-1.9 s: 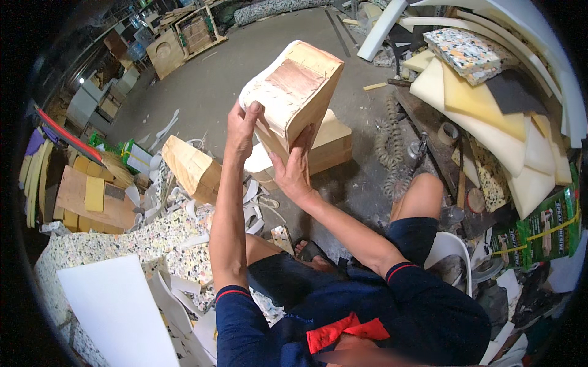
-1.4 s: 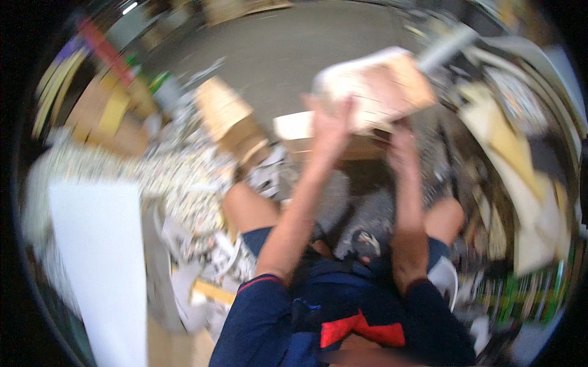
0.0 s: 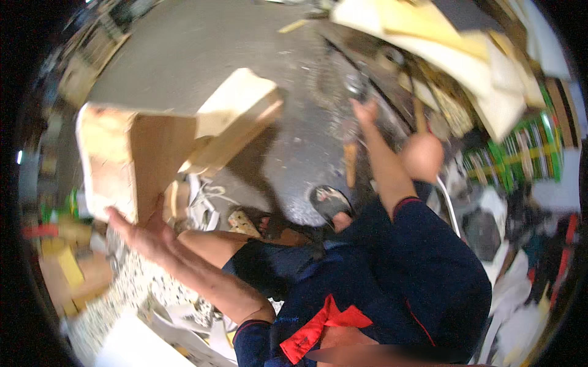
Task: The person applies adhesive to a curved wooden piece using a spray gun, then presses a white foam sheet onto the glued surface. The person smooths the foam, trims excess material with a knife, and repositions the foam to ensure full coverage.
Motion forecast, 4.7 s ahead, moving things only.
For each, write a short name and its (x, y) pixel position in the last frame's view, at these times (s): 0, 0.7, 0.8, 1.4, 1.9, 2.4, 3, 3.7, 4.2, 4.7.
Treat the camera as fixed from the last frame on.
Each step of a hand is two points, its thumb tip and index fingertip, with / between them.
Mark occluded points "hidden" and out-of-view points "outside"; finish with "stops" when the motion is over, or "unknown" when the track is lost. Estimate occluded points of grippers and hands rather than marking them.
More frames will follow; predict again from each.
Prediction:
curved wooden piece with white foam side: (133, 161) (144, 140) (152, 140) (195, 152) (195, 152) (192, 152) (178, 152) (173, 154) (170, 155) (162, 160)
metal spray gun: (356, 85) (346, 100) (336, 110) outside outside outside hidden outside outside hidden
left hand: (107, 206)/(110, 199) (132, 189)/(130, 173) (139, 186)/(135, 173) (190, 189)/(165, 188) (191, 188)/(165, 190) (186, 192)/(158, 188) (169, 198)/(151, 186) unknown
right hand: (350, 102)/(377, 99) (363, 86)/(372, 83) (364, 94)/(366, 96) (296, 226)/(272, 212) (264, 197)/(270, 172) (268, 189)/(286, 177) (296, 206)/(308, 197) (292, 236)/(298, 221) (314, 239)/(316, 216) (345, 225)/(342, 204)

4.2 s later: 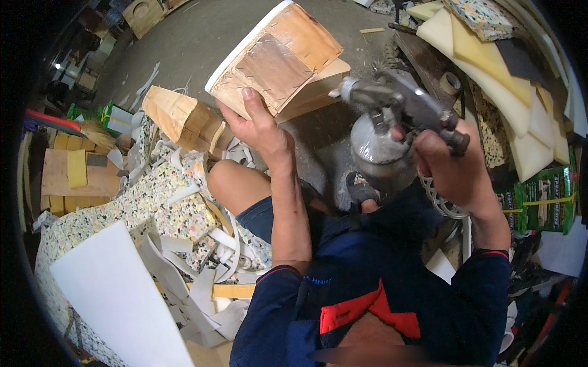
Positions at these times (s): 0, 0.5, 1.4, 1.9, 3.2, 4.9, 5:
curved wooden piece with white foam side: (275, 62) (260, 66) (225, 106) (219, 119) (212, 136) (200, 141) (201, 141)
metal spray gun: (390, 124) (411, 112) (355, 115) (327, 106) (295, 69) (315, 81) (316, 82)
left hand: (244, 90)/(233, 79) (226, 98)/(217, 87) (192, 151)/(191, 133) (180, 169)/(183, 150) (163, 196)/(162, 180) (144, 193)/(152, 183) (144, 194)/(152, 184)
right hand: (404, 137)/(400, 132) (442, 107)/(423, 126) (404, 65)/(375, 100) (371, 46)/(343, 89) (293, 38)/(302, 65) (321, 59)/(325, 76) (319, 59)/(323, 77)

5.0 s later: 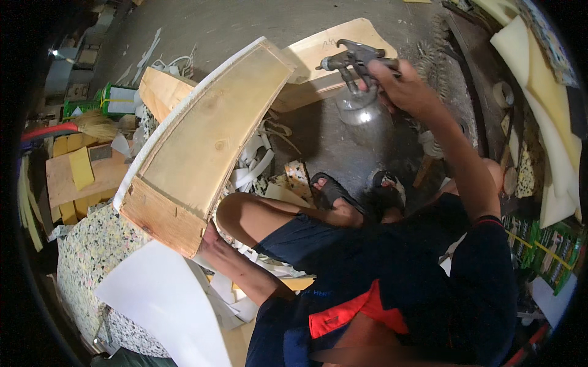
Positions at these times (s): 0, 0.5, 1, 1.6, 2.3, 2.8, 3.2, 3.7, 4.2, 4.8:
curved wooden piece with white foam side: (210, 147) (205, 139) (216, 132) (217, 134) (220, 135) (239, 148) (247, 144) (233, 130) (212, 105) (254, 160)
metal spray gun: (360, 90) (353, 98) (369, 186) (396, 341) (392, 285) (425, 285) (447, 318) (488, 195) (427, 92) (415, 75)
left hand: (155, 229)/(161, 202) (160, 219)/(161, 192) (173, 215)/(171, 182) (187, 214)/(186, 178) (189, 214)/(187, 181) (196, 212)/(194, 175) (202, 212)/(196, 173) (185, 206)/(183, 168) (154, 184)/(154, 151) (196, 217)/(203, 193)
right hand: (369, 59)/(370, 81) (350, 66)/(359, 92) (398, 152)/(393, 170) (472, 300)/(432, 264) (471, 239)/(430, 181) (539, 234)/(478, 152) (571, 245)/(472, 168) (540, 135)/(489, 142) (429, 92)/(434, 87) (418, 66)/(430, 65)

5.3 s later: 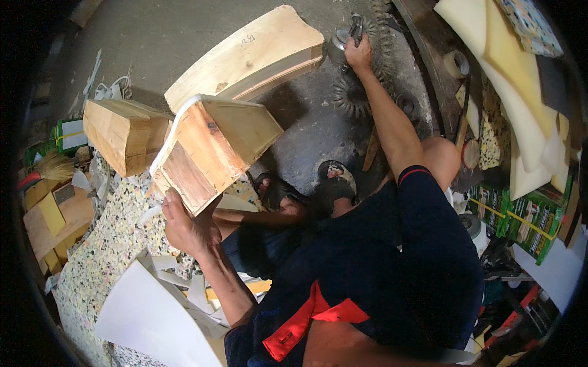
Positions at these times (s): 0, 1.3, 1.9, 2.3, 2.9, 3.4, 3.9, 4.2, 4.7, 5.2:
curved wooden piece with white foam side: (213, 147) (210, 137) (205, 139) (202, 147) (190, 166) (193, 164) (192, 170) (188, 172) (182, 197) (183, 197)
metal spray gun: (347, 35) hidden (341, 52) stops
left hand: (164, 194)/(171, 181) (159, 161)/(160, 152) (162, 162)/(159, 164) (156, 165)/(164, 171) (147, 194)/(152, 187) (146, 187)/(145, 179) (151, 194)/(153, 190) (150, 198)/(158, 195) (139, 213)/(143, 213) (273, 299)/(272, 297)
right hand: (347, 38)/(360, 33) (366, 110)/(359, 97) (453, 190)/(449, 176) (441, 147)/(433, 122) (395, 122)/(384, 104) (414, 121)/(406, 105) (410, 110)/(402, 94) (399, 94)/(389, 79) (376, 65)/(369, 54) (233, 63)/(229, 50)

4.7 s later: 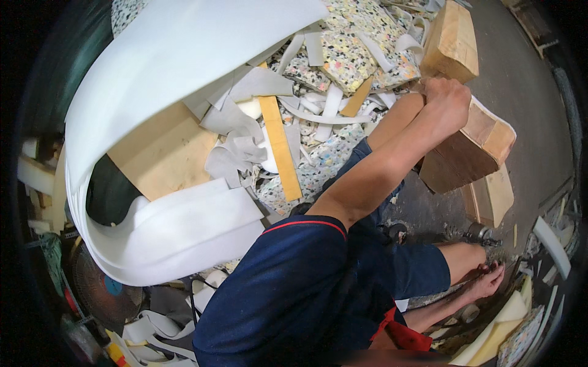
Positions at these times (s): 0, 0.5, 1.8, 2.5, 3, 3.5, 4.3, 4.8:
long white foam strip: (152, 225) (152, 225) (148, 230) (166, 263) outside hidden (530, 319) (524, 313)
left hand: (466, 93)/(458, 90) (299, 200)/(297, 196) (82, 186)/(78, 182) (401, 191)/(418, 166) unknown
right hand: (502, 267)/(503, 262) (527, 206)/(527, 197) (525, 185)/(529, 171) (463, 178)/(462, 161) (492, 187)/(484, 112) unknown

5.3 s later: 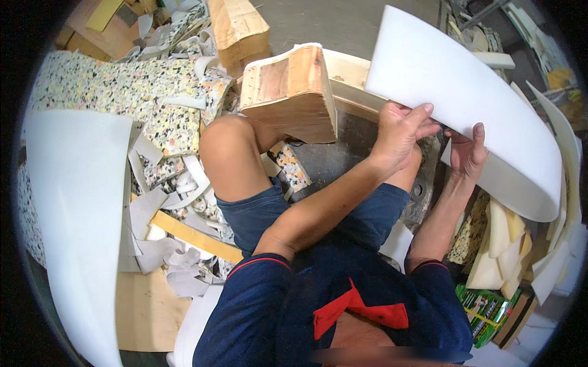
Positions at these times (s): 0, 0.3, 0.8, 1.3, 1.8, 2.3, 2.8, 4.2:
long white foam strip: (482, 115) (466, 78) (455, 49) (429, 30) (428, 37) (434, 38) (427, 37) (422, 43)
left hand: (428, 105)/(429, 98) (390, 76)/(391, 69) (294, 6)/(294, 5) (285, 36)/(284, 20) (293, 40)/(293, 24) (291, 43)/(290, 29) (291, 45)/(289, 30) (271, 101)/(264, 58)
right hand: (477, 120)/(475, 105) (454, 84)/(458, 70) (420, 55)/(425, 53) (380, 44)/(391, 36) (390, 49)/(402, 47) unknown

